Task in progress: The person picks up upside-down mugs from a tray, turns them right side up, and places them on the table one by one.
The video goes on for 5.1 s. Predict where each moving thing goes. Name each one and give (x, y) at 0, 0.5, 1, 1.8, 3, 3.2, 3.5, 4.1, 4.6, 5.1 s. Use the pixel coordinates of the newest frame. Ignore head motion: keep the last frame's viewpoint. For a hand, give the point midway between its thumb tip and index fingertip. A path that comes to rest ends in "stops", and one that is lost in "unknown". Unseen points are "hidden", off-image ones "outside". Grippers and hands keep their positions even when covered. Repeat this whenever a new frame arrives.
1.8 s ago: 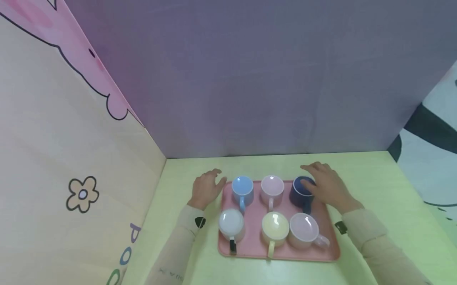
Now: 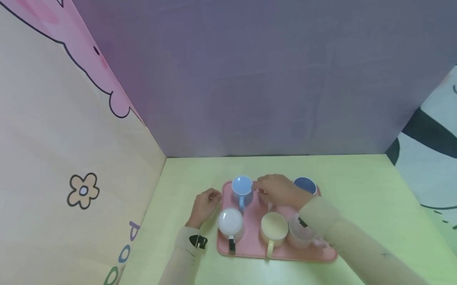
light blue mug: (242, 191) (242, 191) (242, 191) (242, 189) (242, 189) (242, 189) (244, 186) (243, 174) (251, 168) (255, 164)
left hand: (222, 195) (222, 200) (220, 202) (220, 204) (220, 205) (220, 206) (220, 206) (219, 204) (219, 196) (232, 185)
right hand: (257, 193) (247, 199) (244, 199) (241, 204) (241, 204) (241, 204) (242, 201) (247, 184) (255, 182) (260, 183)

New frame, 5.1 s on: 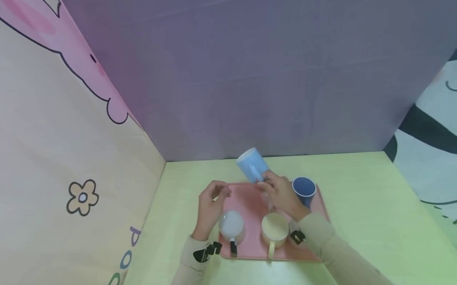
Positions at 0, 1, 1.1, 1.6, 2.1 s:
left hand: (231, 187) (248, 182) (248, 183) (251, 186) (250, 186)
right hand: (259, 184) (263, 192) stops

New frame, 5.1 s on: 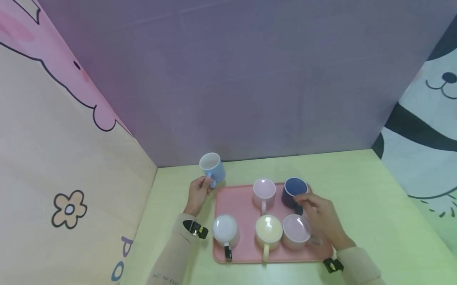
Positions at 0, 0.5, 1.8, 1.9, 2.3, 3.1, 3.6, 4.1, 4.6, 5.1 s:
right hand: (299, 200) (301, 201) (305, 203) (304, 203) (299, 202) (297, 206) (298, 208) (297, 207) (298, 209) (300, 209)

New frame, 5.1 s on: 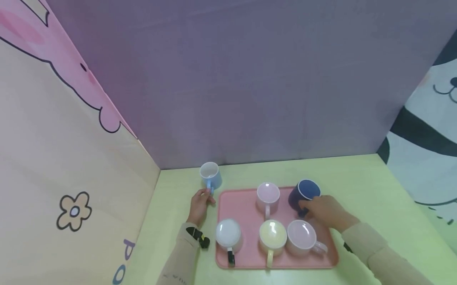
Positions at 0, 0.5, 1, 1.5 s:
dark navy mug: (304, 196) (306, 195) (311, 201) (313, 197)
right hand: (305, 213) (308, 210) (312, 215) (314, 211)

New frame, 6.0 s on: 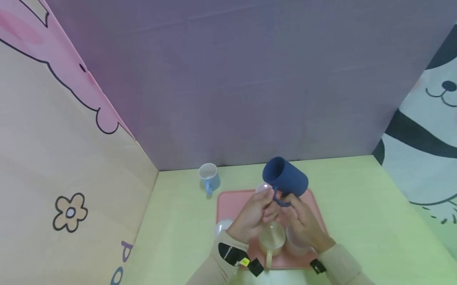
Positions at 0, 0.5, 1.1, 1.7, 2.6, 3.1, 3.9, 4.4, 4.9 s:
dark navy mug: (286, 177) (279, 177) (269, 175) (254, 167) (240, 164) (235, 167) (233, 164) (233, 167) (234, 169)
left hand: (276, 194) (274, 192) (264, 189) (250, 179) (237, 173) (230, 174) (228, 172) (228, 174) (228, 176)
right hand: (283, 206) (279, 205) (286, 205) (300, 204) (305, 208) (308, 209) (312, 212) (313, 215) (311, 216)

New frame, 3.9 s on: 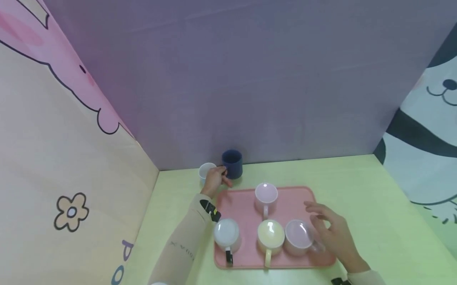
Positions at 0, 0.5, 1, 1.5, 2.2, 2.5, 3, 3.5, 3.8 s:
right hand: (310, 212) (310, 215) (309, 216) (312, 221) (320, 239) (321, 246) (316, 251) stops

